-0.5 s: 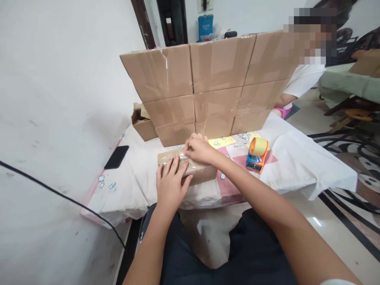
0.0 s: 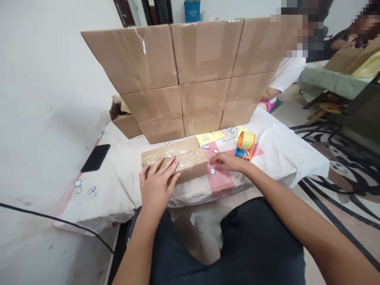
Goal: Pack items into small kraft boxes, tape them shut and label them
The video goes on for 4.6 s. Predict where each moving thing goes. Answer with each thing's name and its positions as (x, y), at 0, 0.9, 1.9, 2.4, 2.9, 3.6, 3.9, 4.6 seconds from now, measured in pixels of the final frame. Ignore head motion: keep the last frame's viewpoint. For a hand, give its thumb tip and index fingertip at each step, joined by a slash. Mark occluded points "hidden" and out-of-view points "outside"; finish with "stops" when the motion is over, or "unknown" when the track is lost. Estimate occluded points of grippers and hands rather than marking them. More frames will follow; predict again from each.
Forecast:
small kraft box: (175, 162) (176, 168) (177, 169) (176, 170) (175, 169) (175, 168) stops
left hand: (177, 173)/(180, 161) (169, 181)/(171, 170) (189, 187)/(191, 174) (205, 184)/(197, 174) (202, 183)/(198, 175) stops
right hand: (216, 167)/(211, 165) (209, 179)/(210, 178) (204, 176)/(206, 175) (205, 181)/(206, 180) (204, 178)/(207, 166) (202, 180)/(202, 171) stops

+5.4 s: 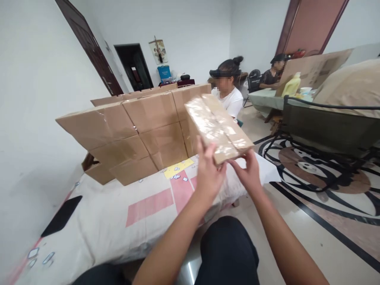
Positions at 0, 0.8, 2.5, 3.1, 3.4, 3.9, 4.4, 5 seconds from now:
small kraft box: (217, 128) (228, 133) stops
small kraft box: (97, 169) hidden (49, 184) (111, 197) (126, 193) (128, 192) (127, 191) (133, 195)
left hand: (226, 162)/(213, 142) (234, 144)/(226, 132) unknown
right hand: (228, 159)/(235, 150) (241, 161)/(249, 158) (73, 195)/(75, 184) (145, 177)/(139, 180) (156, 171)/(153, 175) (161, 176)/(159, 174) stops

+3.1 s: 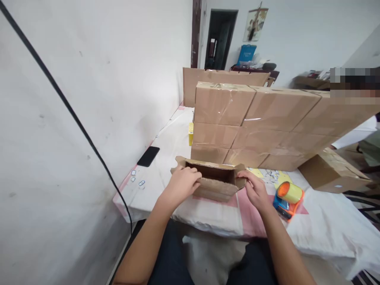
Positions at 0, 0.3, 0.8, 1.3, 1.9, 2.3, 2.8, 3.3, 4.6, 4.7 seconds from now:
small kraft box: (209, 180) (228, 184) (225, 182) (224, 180) (223, 184) (221, 181) (220, 181) (220, 179) (227, 183) (227, 183)
yellow product carton: (191, 134) hidden hidden hidden hidden hidden hidden (187, 132) (219, 183) (219, 183)
left hand: (198, 182)/(200, 181) (222, 192)/(224, 194) (217, 185)/(222, 175) (211, 184)/(216, 172) (214, 210)/(219, 175) (220, 192)/(213, 168) (185, 133)/(186, 132) (190, 133)/(185, 128) (206, 187)/(213, 173) (206, 187)/(213, 175)
right hand: (244, 180)/(237, 179) (259, 181)/(254, 183) (251, 185)/(249, 180) (250, 182)/(246, 178) (250, 181)/(246, 178) (250, 181)/(246, 178) (250, 181)/(247, 178) (250, 180)/(246, 178) (253, 184)/(247, 180) (253, 184)/(247, 180)

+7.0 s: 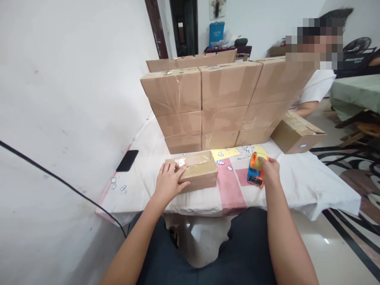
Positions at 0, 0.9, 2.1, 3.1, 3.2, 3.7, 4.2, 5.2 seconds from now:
orange and blue tape dispenser: (257, 169) (235, 169) (242, 167) (241, 170) (241, 171) (245, 168) stops
clear tape strip: hidden hidden (234, 191) (240, 208) (242, 211) (223, 192) (218, 181) (186, 164)
left hand: (189, 181)/(187, 165) (236, 179)/(235, 190) (232, 192)/(226, 198) (235, 204)/(228, 209) (236, 207)/(231, 211) (223, 190)/(222, 186) (219, 189)/(218, 181) (188, 181)/(188, 165)
right hand: (259, 157)/(265, 155) (248, 164)/(236, 167) (263, 157)/(250, 161) unknown

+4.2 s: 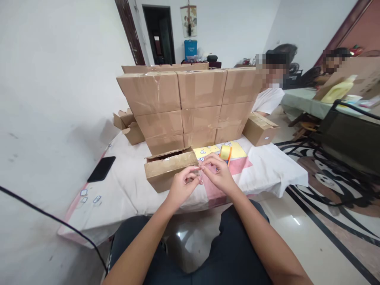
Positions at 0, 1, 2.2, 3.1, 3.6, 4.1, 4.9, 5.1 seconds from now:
small blue-edged white label: hidden hidden hidden (210, 151) (218, 144) (215, 145) (197, 164) (196, 168)
clear tape strip: (199, 169) (169, 161) (174, 159) hidden hidden hidden hidden hidden
left hand: (201, 177)/(200, 171) (172, 177)/(171, 162) (172, 173)/(176, 162) (208, 149)/(207, 152) (205, 151)/(205, 149) (210, 148)/(207, 145) (169, 155)/(164, 160) (165, 155)/(160, 161)
right hand: (201, 167)/(200, 168) (172, 157)/(172, 161) (207, 159)/(206, 159) (213, 153)/(213, 153) (219, 146)/(219, 146) (215, 147)/(216, 144) (198, 165)/(199, 165) (197, 169)/(196, 169)

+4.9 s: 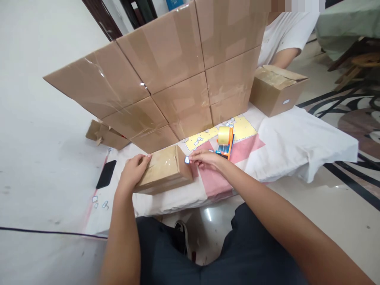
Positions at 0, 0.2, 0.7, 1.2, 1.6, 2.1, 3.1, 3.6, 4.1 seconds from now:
small kraft box: (163, 169) (160, 170) (158, 170) (158, 170) (158, 171) (152, 173) (311, 119) (271, 89) (265, 92)
small blue-edged white label: (187, 160) (186, 165) (179, 166) (178, 167) (178, 169) (173, 171) hidden hidden hidden
left hand: (151, 156)/(150, 161) (145, 157)/(145, 163) (141, 158)/(142, 165) (141, 159)/(141, 166) (141, 159)/(141, 167) (121, 163)/(122, 174) (304, 115)/(316, 103) (222, 203)/(227, 201) (186, 215)/(188, 214)
right hand: (187, 161)/(190, 160) (186, 166)/(187, 165) (176, 166)/(179, 165) (176, 168)/(174, 155) (175, 171)/(174, 160) (170, 174)/(169, 158) (326, 139)/(334, 134) (276, 101)/(290, 99) (123, 151)/(123, 153)

